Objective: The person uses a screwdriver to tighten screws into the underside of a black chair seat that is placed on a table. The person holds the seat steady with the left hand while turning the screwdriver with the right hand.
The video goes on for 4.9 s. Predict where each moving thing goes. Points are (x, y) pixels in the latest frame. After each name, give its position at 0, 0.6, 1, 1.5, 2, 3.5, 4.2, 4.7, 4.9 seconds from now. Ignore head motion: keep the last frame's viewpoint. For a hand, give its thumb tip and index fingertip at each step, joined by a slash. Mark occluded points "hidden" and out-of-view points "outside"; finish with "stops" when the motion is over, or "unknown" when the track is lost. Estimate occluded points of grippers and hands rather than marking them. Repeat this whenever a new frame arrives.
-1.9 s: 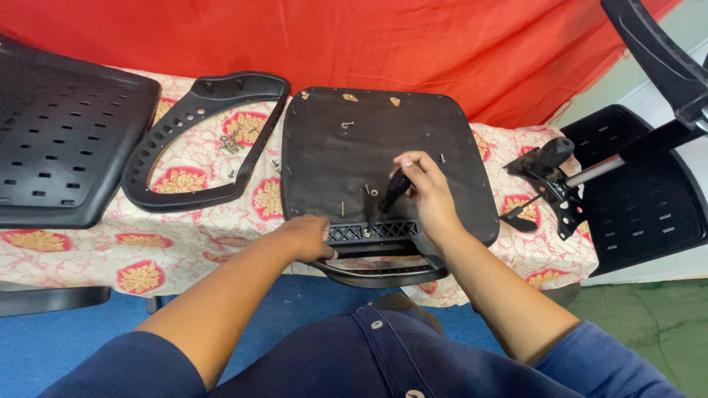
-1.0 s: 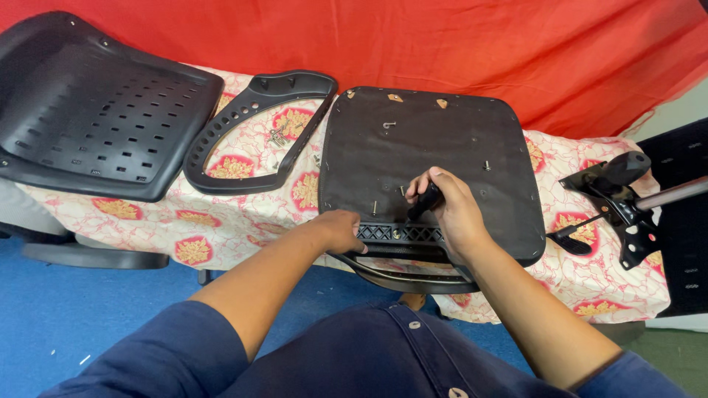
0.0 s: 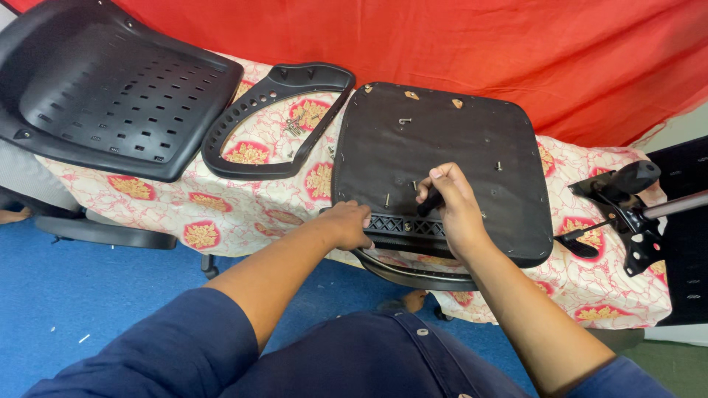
left hand: (370, 249)/(364, 224) (372, 251)/(364, 226) (374, 251)/(362, 232) (374, 250)/(363, 231) (372, 252)/(362, 228) (382, 218)/(359, 229) (367, 219)/(350, 200) (355, 248)/(354, 198) (356, 248)/(356, 197)
right hand: (435, 171)/(431, 182) (440, 161)/(430, 185) (420, 171)/(418, 179) (436, 172)/(433, 192) (443, 168)/(441, 179) (432, 178)/(428, 189) (446, 170)/(438, 185) (437, 182)/(436, 193) (431, 179)/(429, 188)

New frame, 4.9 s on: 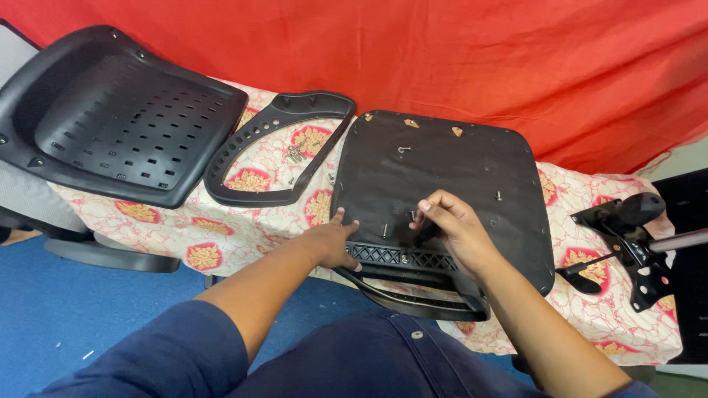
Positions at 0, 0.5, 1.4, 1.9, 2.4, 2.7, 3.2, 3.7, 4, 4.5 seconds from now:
left hand: (356, 273)/(356, 221) (360, 270)/(362, 220) (357, 256)/(351, 220) (358, 261)/(335, 239) (361, 264)/(338, 241) (360, 265)/(336, 243) (358, 258)/(349, 224) (352, 254)/(335, 235) (356, 249)/(340, 232) (359, 251)/(341, 234)
right hand: (426, 204)/(424, 213) (421, 197)/(412, 225) (428, 195)/(419, 224) (429, 202)/(423, 213) (433, 201)/(425, 227) (414, 207)/(403, 219) (418, 193)/(404, 217) (413, 211)/(423, 219) (430, 202)/(427, 226) (426, 198)/(421, 211)

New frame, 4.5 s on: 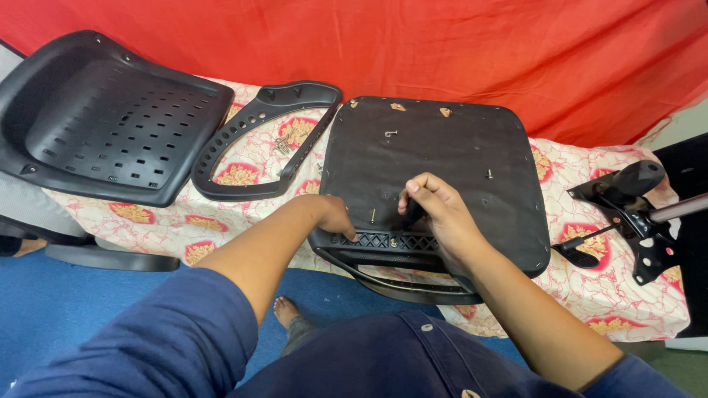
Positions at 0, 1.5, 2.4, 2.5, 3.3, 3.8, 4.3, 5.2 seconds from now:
black-handled screwdriver: (409, 217) (421, 209) (420, 208) (419, 208) (423, 209) (419, 214) (433, 208) (415, 218)
left hand: (353, 242)/(335, 226) (354, 243)/(349, 208) (357, 250)/(353, 210) unknown
right hand: (413, 184)/(408, 198) (434, 168)/(417, 192) (424, 167)/(422, 178) (422, 169)/(419, 181) (435, 180)/(424, 195) (420, 182)/(413, 200) (442, 172)/(435, 190) (413, 184)/(414, 193)

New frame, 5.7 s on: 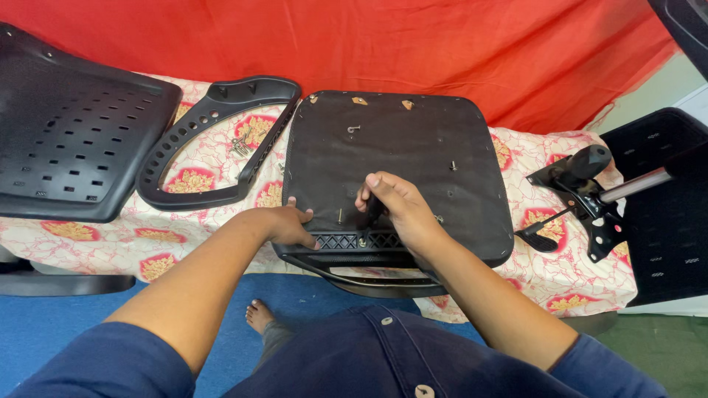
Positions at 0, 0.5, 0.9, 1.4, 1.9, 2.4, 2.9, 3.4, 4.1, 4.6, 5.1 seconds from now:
black-handled screwdriver: (373, 211) (354, 223) (348, 228) (356, 220) (359, 221) (364, 217) (359, 224) (357, 225) (364, 221) (355, 219) (361, 221)
right hand: (373, 177)/(363, 201) (342, 197)/(335, 216) (324, 205)/(331, 208) (347, 186)/(346, 218) (356, 187)/(354, 200) (370, 179)/(365, 197) (357, 188)/(354, 222) (352, 192)/(354, 206) (359, 188)/(358, 205) (354, 187)/(346, 208) (361, 184)/(364, 194)

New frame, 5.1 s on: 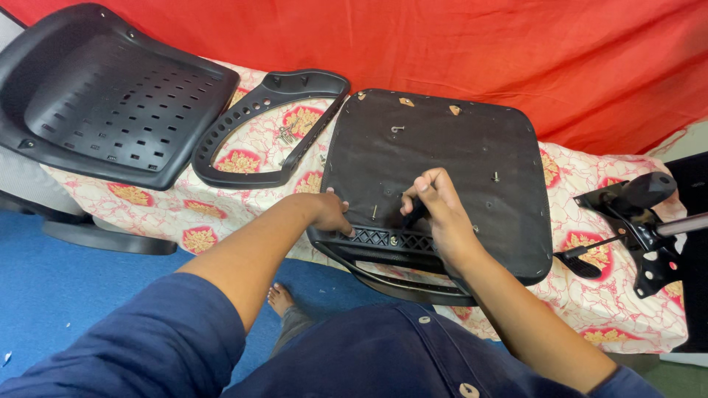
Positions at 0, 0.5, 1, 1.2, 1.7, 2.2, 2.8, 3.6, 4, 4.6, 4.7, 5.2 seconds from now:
black-handled screwdriver: (414, 214) (411, 215) (414, 208) (416, 210) (409, 214) (426, 210) (432, 208) (437, 215) (426, 214) (417, 215) (417, 213) (423, 213)
right hand: (419, 178)/(419, 189) (409, 189)/(408, 196) (426, 178)/(408, 187) (423, 178)/(411, 196) (413, 183)/(406, 196) (439, 173)/(429, 189) (443, 173)/(435, 193) (440, 183)/(449, 190) (437, 170)/(424, 208) (418, 185)/(414, 197) (426, 179)/(416, 205) (429, 174)/(425, 187)

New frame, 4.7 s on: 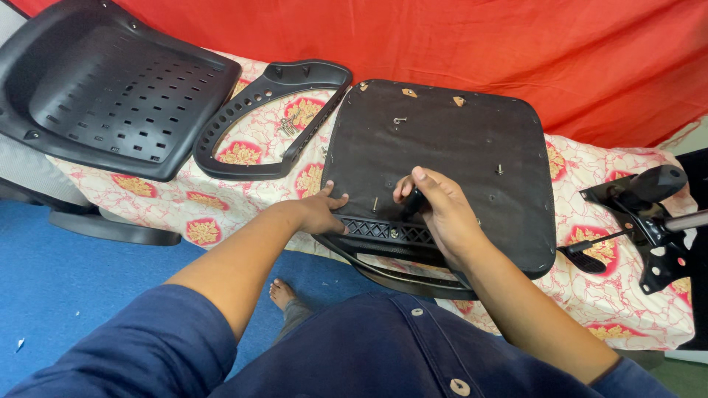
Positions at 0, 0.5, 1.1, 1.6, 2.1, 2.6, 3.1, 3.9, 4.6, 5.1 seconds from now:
black-handled screwdriver: (410, 206) (416, 205) (417, 204) (422, 200) (414, 206) (421, 203) (413, 205) (416, 212) (431, 203) (420, 205)
right hand: (420, 170)/(409, 197) (423, 165)/(420, 179) (416, 166)/(411, 196) (437, 154)/(422, 183) (418, 168)/(414, 184) (427, 163)/(416, 196) (416, 168)/(411, 190) (407, 180)/(414, 209) (449, 160)/(430, 194) (425, 172)/(420, 187)

